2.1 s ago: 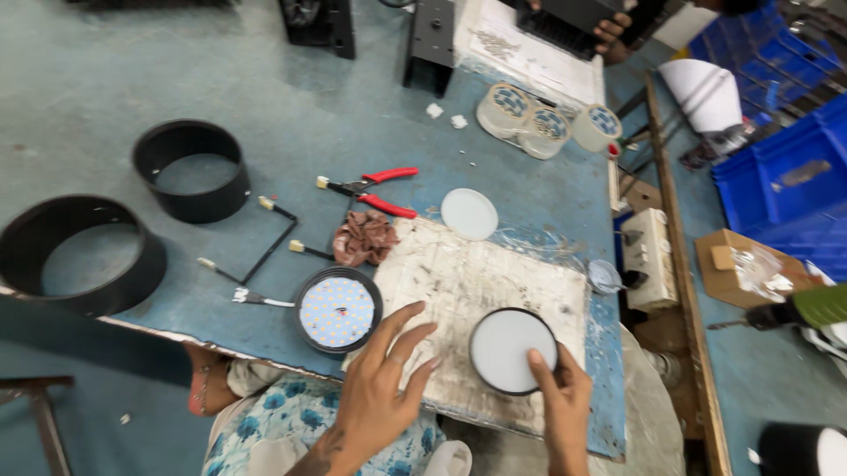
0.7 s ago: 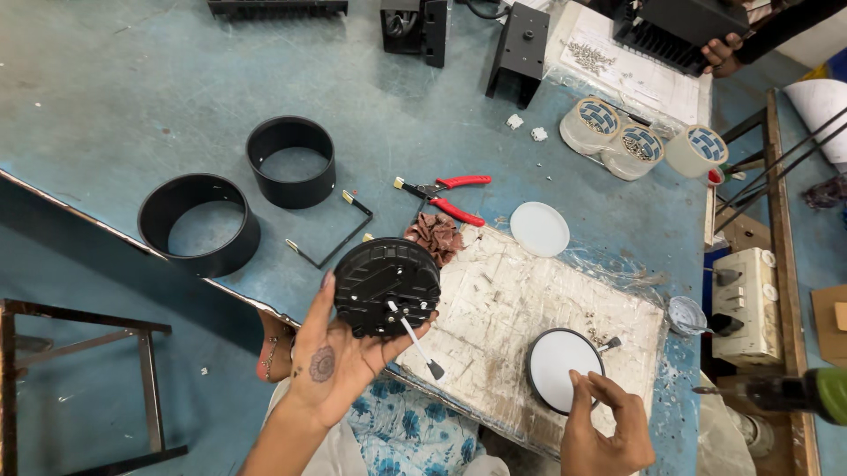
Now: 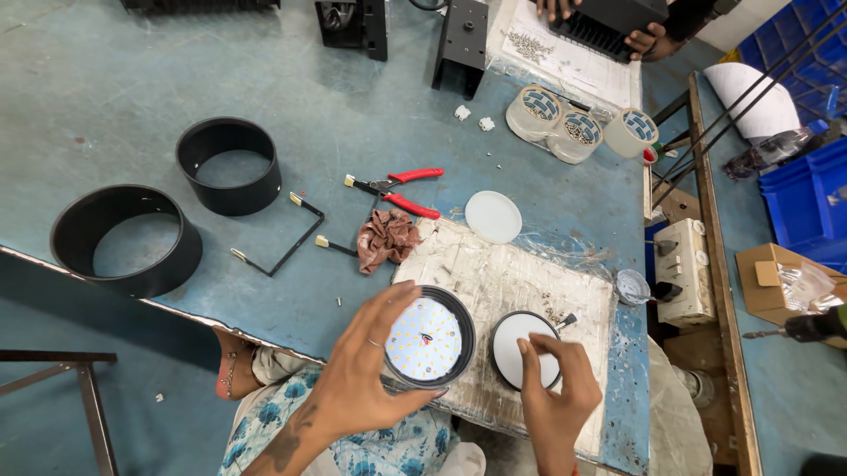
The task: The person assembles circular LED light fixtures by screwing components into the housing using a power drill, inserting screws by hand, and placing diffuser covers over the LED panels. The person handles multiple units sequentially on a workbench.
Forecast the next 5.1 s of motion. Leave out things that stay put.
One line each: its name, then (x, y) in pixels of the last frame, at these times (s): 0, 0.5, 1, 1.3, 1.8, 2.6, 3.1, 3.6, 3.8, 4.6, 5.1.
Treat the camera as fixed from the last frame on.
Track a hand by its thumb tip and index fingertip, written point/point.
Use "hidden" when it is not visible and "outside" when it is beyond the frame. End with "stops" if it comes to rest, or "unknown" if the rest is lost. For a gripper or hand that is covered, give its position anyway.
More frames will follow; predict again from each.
round black LED housing with wire: (427, 337) (404, 334) (373, 351) stops
reddish-brown rag: (388, 239) (388, 239) (388, 239) (382, 242) (345, 308) (407, 262) (361, 349) (377, 318) (409, 276) (375, 327) (352, 358)
left hand: (433, 390)/(411, 291) (413, 381)/(412, 302) (342, 333)/(329, 247) (273, 297)/(304, 237) (237, 296)/(291, 227) (259, 376)/(301, 250) (209, 373)/(334, 274) (292, 430)/(338, 289) (271, 431)/(346, 286) (346, 465)/(340, 295) (234, 331)/(381, 352)
right hand: (524, 342)/(535, 338) (493, 301)/(500, 285) (421, 254)/(420, 230) (383, 235)/(373, 217) (344, 307)/(338, 295) (425, 236)/(400, 243) (368, 345)/(349, 332) (383, 306)/(369, 310) (412, 260)/(391, 270) (379, 318)/(380, 312) (374, 381)/(354, 348)

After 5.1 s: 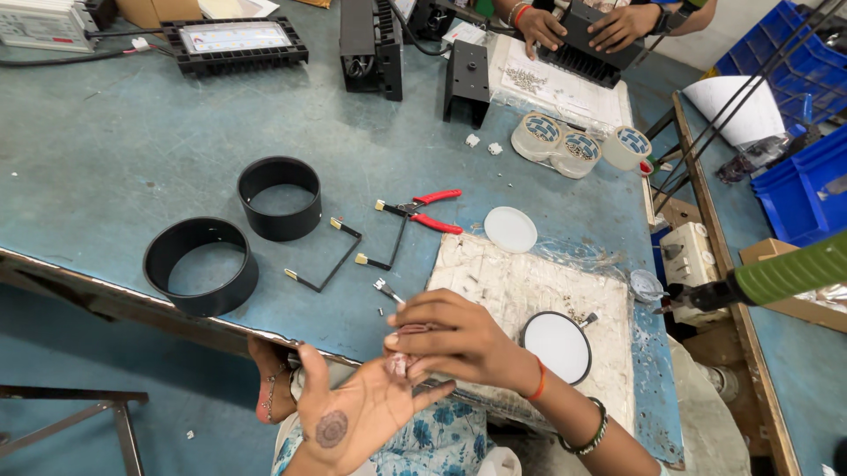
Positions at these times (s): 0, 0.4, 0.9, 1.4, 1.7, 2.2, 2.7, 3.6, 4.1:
reddish-brown rag: (405, 354) (411, 351) (446, 349) (411, 392) (417, 409) (422, 385) (417, 407) (423, 385) (448, 348)
left hand: (295, 340)/(424, 353) (329, 386)/(438, 355) (286, 349)/(389, 282) (301, 388)/(394, 307) (322, 409)/(407, 321) (422, 354)/(397, 305) (425, 364)/(407, 305) (435, 355)/(380, 297) (413, 316)/(444, 328)
right hand: (425, 376)/(406, 346) (416, 341)/(411, 337) (456, 348)/(442, 328) (404, 414)/(393, 357) (401, 408)/(413, 378) (405, 394)/(419, 370) (401, 406)/(407, 379) (397, 398)/(413, 380) (447, 335)/(436, 345)

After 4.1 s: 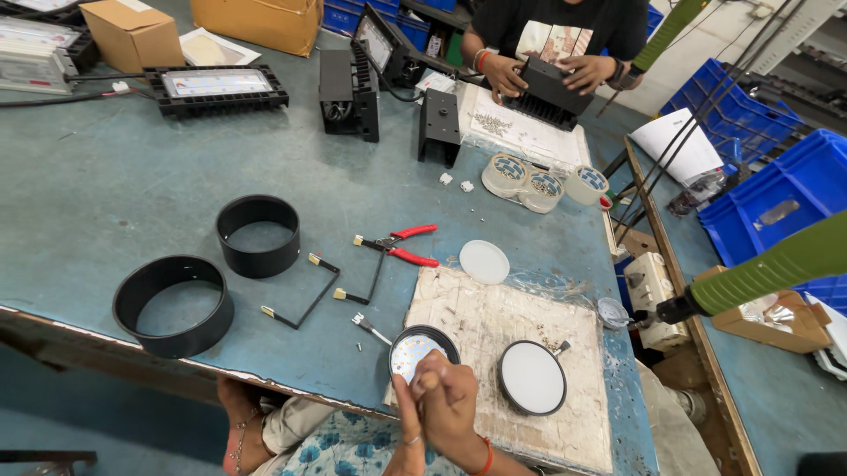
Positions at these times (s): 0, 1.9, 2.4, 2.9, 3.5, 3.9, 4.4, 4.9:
reddish-brown rag: (427, 382) hidden hidden hidden (415, 343) (454, 371) (386, 335) (434, 330)
right hand: (426, 368)/(415, 380) (503, 338)/(480, 315) unknown

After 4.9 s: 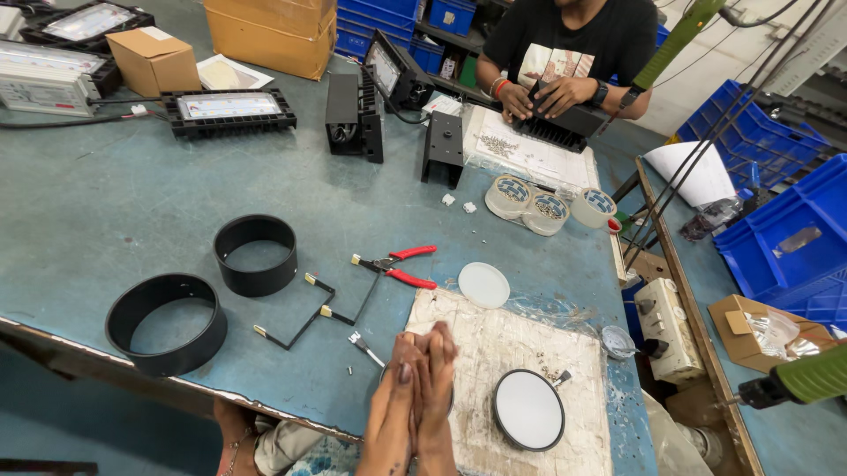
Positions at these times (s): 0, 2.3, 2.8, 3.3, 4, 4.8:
reddish-brown rag: (421, 354) (328, 266) stops
white round diffuser cover: (483, 284) (483, 284) (483, 284) (480, 279) (411, 403) (415, 413)
left hand: (400, 361)/(412, 334) (318, 251)/(328, 229) (383, 290)/(379, 255) (363, 322)/(363, 307) (398, 408)/(392, 370) (394, 427)/(397, 414)

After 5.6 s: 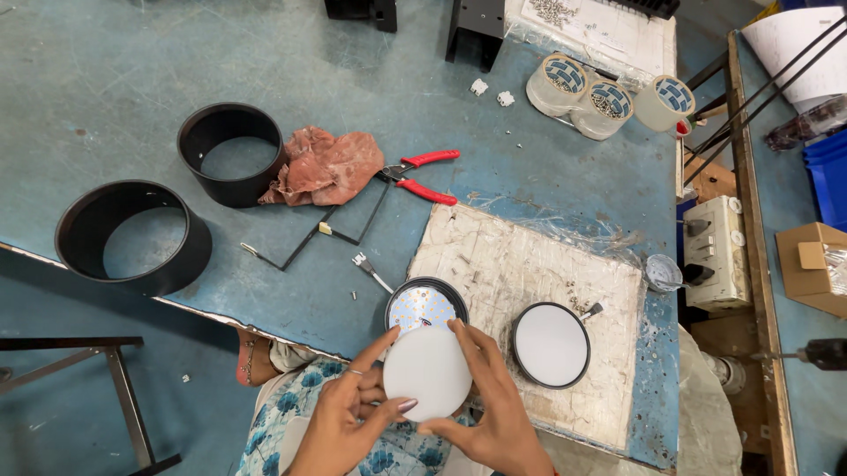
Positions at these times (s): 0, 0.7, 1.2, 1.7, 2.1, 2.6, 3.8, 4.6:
round black LED housing with wire: (425, 311) (431, 321) (438, 314) (438, 314) (438, 314) (438, 314) (438, 314) (441, 336)
white round diffuser cover: (426, 373) (475, 345) (460, 348) (459, 349) (456, 351) (454, 357) (448, 337) (443, 337)
left hand: (406, 405)/(391, 332) (431, 375)/(421, 264) (447, 387)/(439, 320) (430, 374)/(426, 324) (431, 374)/(425, 326) (434, 389)/(413, 326) (429, 369)/(412, 318) (415, 377)/(421, 324)
right hand: (418, 429)/(456, 323) (486, 393)/(486, 318) (474, 397)/(475, 316) (491, 373)/(489, 316) (490, 371)/(485, 322) (481, 391)/(484, 325) (470, 372)/(486, 315) (455, 385)/(479, 335)

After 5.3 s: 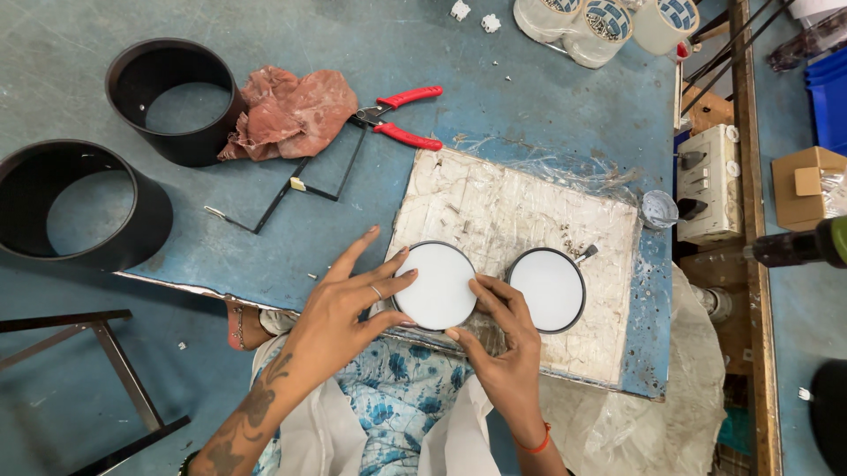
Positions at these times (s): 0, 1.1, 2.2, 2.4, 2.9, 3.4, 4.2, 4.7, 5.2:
round black LED housing with wire: (434, 286) (436, 286) (435, 286) (434, 284) (446, 296) (453, 326) (444, 324) stops
left hand: (406, 325)/(416, 276) (411, 326)/(419, 279) (417, 332)/(417, 288) (419, 331)/(416, 292) (429, 313)/(414, 265) (439, 356)/(448, 306) (418, 348)/(427, 309) (424, 343)/(433, 297) (424, 344)/(431, 300)
right hand: (448, 332)/(470, 283) (451, 333)/(466, 285) (453, 333)/(456, 297) (451, 333)/(456, 299) (445, 322)/(486, 249) (466, 335)/(466, 288) (457, 356)/(455, 305) (430, 346)/(450, 304) (430, 348)/(450, 308)

